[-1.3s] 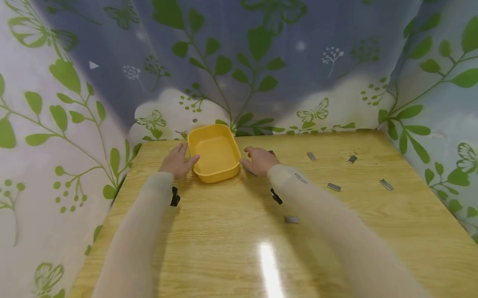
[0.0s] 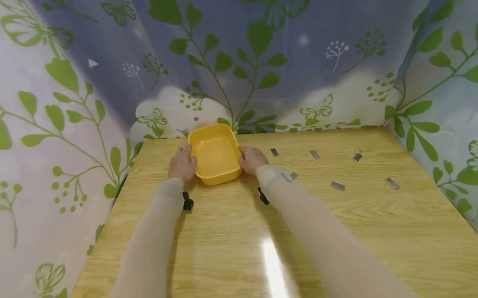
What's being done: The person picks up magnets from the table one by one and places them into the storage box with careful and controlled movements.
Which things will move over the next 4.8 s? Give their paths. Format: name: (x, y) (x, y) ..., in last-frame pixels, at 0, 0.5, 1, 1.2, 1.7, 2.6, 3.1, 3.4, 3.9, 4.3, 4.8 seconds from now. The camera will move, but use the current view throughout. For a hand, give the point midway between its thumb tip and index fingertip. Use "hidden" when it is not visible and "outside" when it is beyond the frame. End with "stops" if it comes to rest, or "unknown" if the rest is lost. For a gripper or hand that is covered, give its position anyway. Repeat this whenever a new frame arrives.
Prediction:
yellow plastic storage box: (215, 153) (216, 161) (216, 167) (217, 169) (221, 179) (230, 191) (233, 194) (235, 198) (236, 199) (236, 200) (232, 203)
left hand: (195, 150) (195, 157) (195, 163) (195, 166) (199, 174) (206, 187) (208, 191) (210, 194) (198, 176) (207, 175) (205, 174)
right hand: (240, 150) (243, 156) (245, 161) (246, 164) (250, 175) (259, 186) (262, 189) (264, 192) (263, 187) (262, 186) (257, 190)

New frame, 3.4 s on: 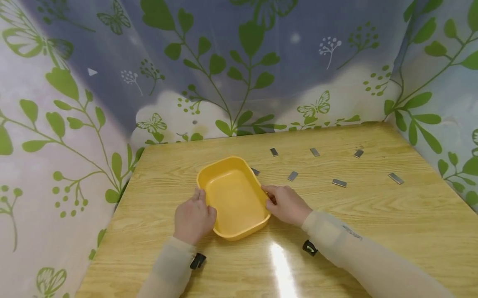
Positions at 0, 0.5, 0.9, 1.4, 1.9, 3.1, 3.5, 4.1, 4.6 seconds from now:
left hand: (208, 195) (196, 178) (205, 176) (204, 175) (202, 176) stops
right hand: (263, 191) (261, 187) (260, 185) (255, 190) (254, 192) (254, 192) (254, 192) (254, 191) (295, 172)

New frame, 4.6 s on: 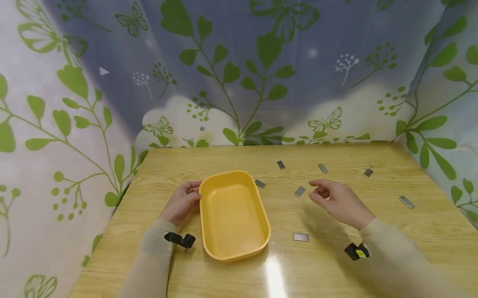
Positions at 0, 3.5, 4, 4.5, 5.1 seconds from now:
small rectangular silver magnet: (406, 201) (390, 201) stops
right hand: (305, 187) (385, 200) (385, 200) unknown

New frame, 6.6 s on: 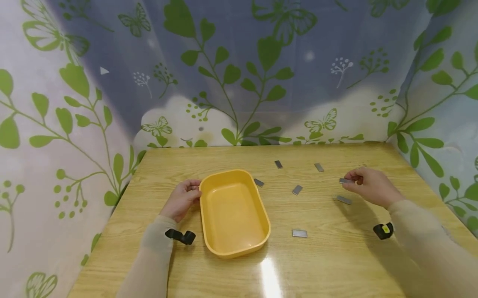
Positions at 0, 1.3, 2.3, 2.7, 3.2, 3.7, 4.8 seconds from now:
small rectangular silver magnet: (346, 180) (238, 174) (216, 195) (218, 196) (221, 193) (223, 191) (226, 191)
right hand: (337, 180) (236, 175) (216, 193) (218, 193) (221, 191) (225, 190) (230, 190)

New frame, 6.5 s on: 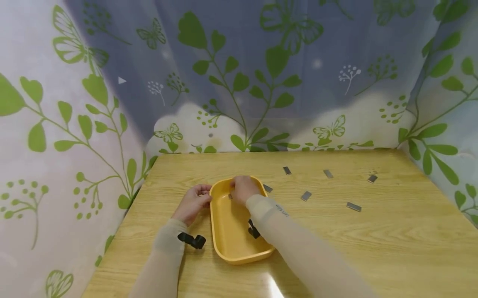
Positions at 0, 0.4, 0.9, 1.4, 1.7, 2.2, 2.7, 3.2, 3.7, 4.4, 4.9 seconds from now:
right hand: (231, 187) (246, 177) (312, 193) (312, 222) (306, 230) stops

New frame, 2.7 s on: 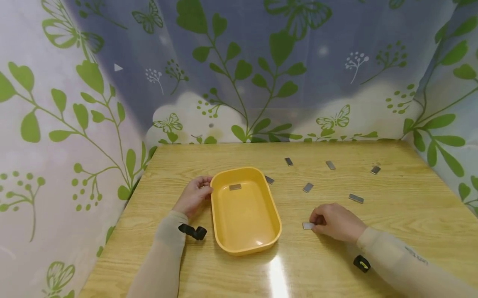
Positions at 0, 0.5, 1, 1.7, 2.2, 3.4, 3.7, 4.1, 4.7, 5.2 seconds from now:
small rectangular silver magnet: (308, 226) (309, 224) (308, 223) (309, 223) (310, 223) (318, 221) (319, 222) (319, 222) (316, 221) (313, 214)
right hand: (308, 223) (307, 220) (305, 221) (307, 222) (308, 224) (311, 221) (312, 221) (312, 221) (309, 220) (307, 213)

